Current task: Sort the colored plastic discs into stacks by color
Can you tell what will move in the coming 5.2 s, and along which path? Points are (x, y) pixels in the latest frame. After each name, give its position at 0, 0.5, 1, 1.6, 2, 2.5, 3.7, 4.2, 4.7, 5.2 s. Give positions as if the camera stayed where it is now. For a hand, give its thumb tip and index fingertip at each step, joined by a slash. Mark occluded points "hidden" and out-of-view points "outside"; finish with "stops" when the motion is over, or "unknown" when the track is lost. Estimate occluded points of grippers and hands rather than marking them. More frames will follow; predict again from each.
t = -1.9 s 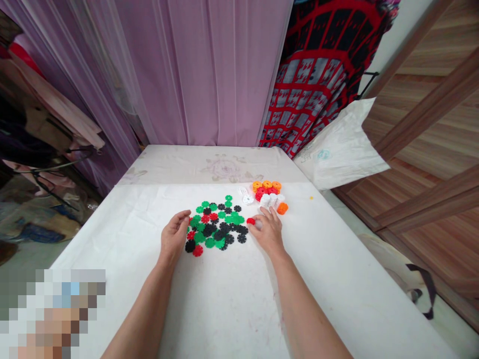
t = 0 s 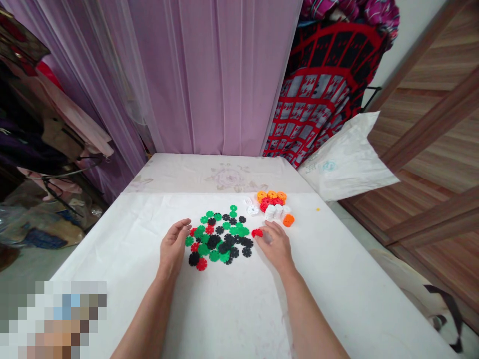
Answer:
red plastic disc: (193, 231) (193, 231) (193, 231) (193, 231) (191, 228) (213, 231) (258, 232) stops
left hand: (189, 225)/(189, 222) (190, 225)/(189, 222) (191, 225)/(190, 222) (191, 234)/(193, 228) (186, 229)/(188, 229) (213, 230)/(208, 228) (185, 225)/(183, 226) (185, 226)/(183, 226) (190, 228)/(190, 226) (211, 230)/(207, 227)
right hand: (258, 235)/(258, 232) (256, 235)/(255, 231) (256, 235)/(256, 230) (258, 233)/(257, 230) (262, 232)/(260, 229) (240, 236)/(239, 228) (258, 234)/(258, 232) (257, 235)/(257, 232) (257, 235)/(257, 231) (260, 233)/(258, 230)

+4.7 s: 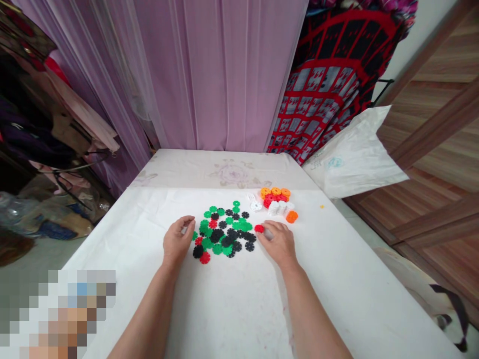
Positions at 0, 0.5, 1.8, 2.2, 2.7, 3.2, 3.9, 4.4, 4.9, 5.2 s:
red plastic disc: (213, 224) (213, 224) (264, 223) (260, 227) (259, 228) (259, 228) (259, 228) hidden hidden hidden
red plastic disc: (198, 241) (198, 241) (198, 241) (198, 241) (198, 241) (198, 241) (197, 243) (225, 235) (228, 240) (258, 223)
left hand: (193, 222)/(194, 220) (214, 225)/(210, 222) (211, 219)/(208, 220) (182, 215)/(183, 213) (183, 215)/(184, 213) (194, 225)/(194, 223) (196, 243)/(195, 242) (225, 232)/(217, 237) (227, 236)/(219, 240) (203, 228)/(201, 230)
right hand: (259, 231)/(259, 227) (262, 228)/(261, 225) (264, 226)/(264, 221) (261, 230)/(261, 226) (260, 231)/(260, 226) (264, 229)/(264, 225) (267, 228)/(265, 226) (234, 239)/(235, 226) (229, 242)/(227, 234) (257, 227)/(258, 221)

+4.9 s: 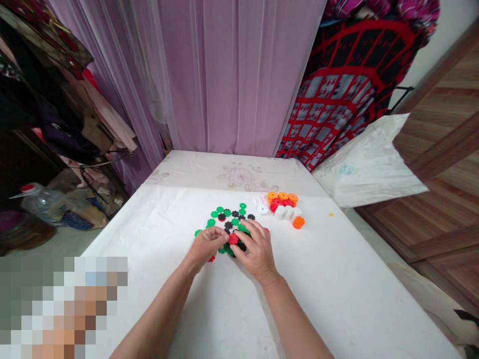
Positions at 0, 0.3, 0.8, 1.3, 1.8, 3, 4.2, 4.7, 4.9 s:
red plastic disc: (234, 239) (264, 225) (267, 229) (265, 231) (265, 231) (265, 231) hidden hidden hidden
red plastic disc: (212, 258) (212, 258) (212, 258) (212, 258) (212, 258) (212, 258) (269, 229) (266, 230) (265, 229)
left hand: (232, 235)/(225, 239) (210, 226)/(208, 228) (192, 222)/(191, 223) (193, 223)/(192, 224) (213, 247)/(213, 246) (229, 230)/(228, 223) (200, 224)/(203, 222) stops
right hand: (234, 242)/(233, 234) (263, 229)/(264, 223) (267, 232)/(268, 228) (266, 234)/(266, 229) (268, 232)/(269, 226) (263, 231)/(260, 228) (272, 230)/(273, 228) (267, 232)/(268, 230) (267, 232)/(267, 230)

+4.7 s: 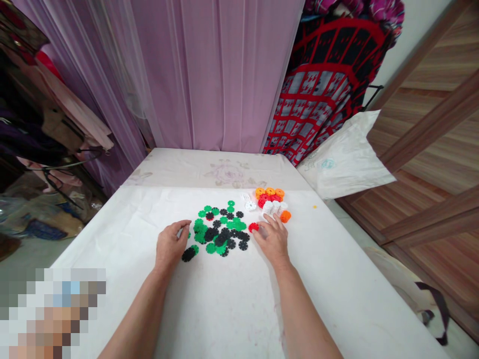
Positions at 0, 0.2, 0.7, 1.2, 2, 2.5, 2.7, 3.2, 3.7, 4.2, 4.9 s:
red plastic disc: (210, 217) (210, 217) (210, 217) (210, 217) (209, 217) (226, 225) (231, 232) (232, 232) (251, 220) (254, 225) hidden
left hand: (186, 226)/(190, 224) (187, 226)/(191, 224) (203, 228)/(206, 224) (202, 216)/(204, 213) (210, 219)/(207, 217) (226, 227)/(224, 225) (224, 227)/(221, 220) (174, 221)/(176, 219) stops
right hand: (255, 229)/(256, 226) (255, 229)/(256, 226) (259, 227)/(258, 224) (262, 226)/(259, 223) (262, 226)/(260, 223) (261, 225)/(260, 223) (258, 226)/(255, 225) (232, 236)/(232, 230) (251, 222)/(252, 220) (255, 227)/(256, 226) (252, 229)/(255, 225)

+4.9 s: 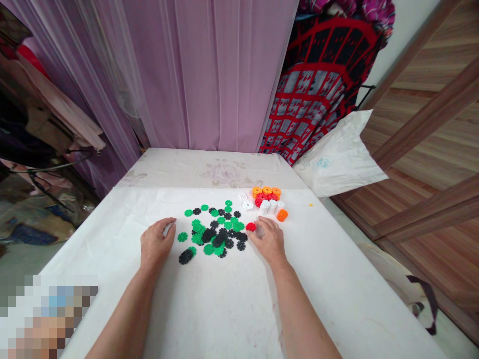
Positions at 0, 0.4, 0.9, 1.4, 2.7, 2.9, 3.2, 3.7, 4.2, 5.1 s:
stack of red plastic discs: (251, 227) (251, 228) (259, 227) (268, 226) (278, 222) (275, 222) (268, 223) stops
right hand: (250, 229)/(253, 225) (249, 231)/(253, 227) (258, 228)/(260, 227) (267, 227)/(268, 227) (277, 225)/(278, 223) (273, 224)/(275, 221) (267, 225)/(269, 223) (267, 226)/(268, 224) stops

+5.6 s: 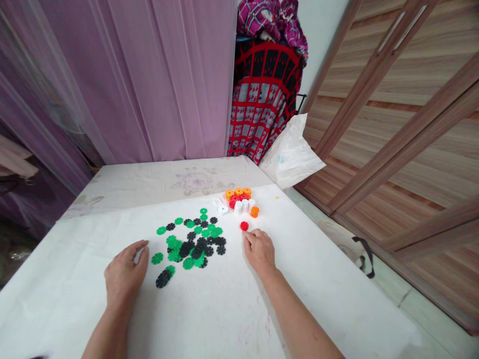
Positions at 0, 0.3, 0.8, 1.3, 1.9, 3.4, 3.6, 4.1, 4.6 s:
stack of red plastic discs: (244, 225) (246, 221) (248, 217) stops
left hand: (144, 247)/(146, 243) (144, 247)/(146, 244) (145, 247)/(147, 244) (145, 247)/(147, 244) (144, 247)/(146, 244) (161, 262)/(156, 252) (174, 267)/(163, 246) (177, 269)/(176, 252) (174, 271)/(174, 255)
right hand: (247, 238)/(242, 233) (247, 232)/(243, 230) (249, 228)/(244, 226) (248, 226)/(244, 224) (247, 226)/(243, 224) (233, 247)/(227, 250) stops

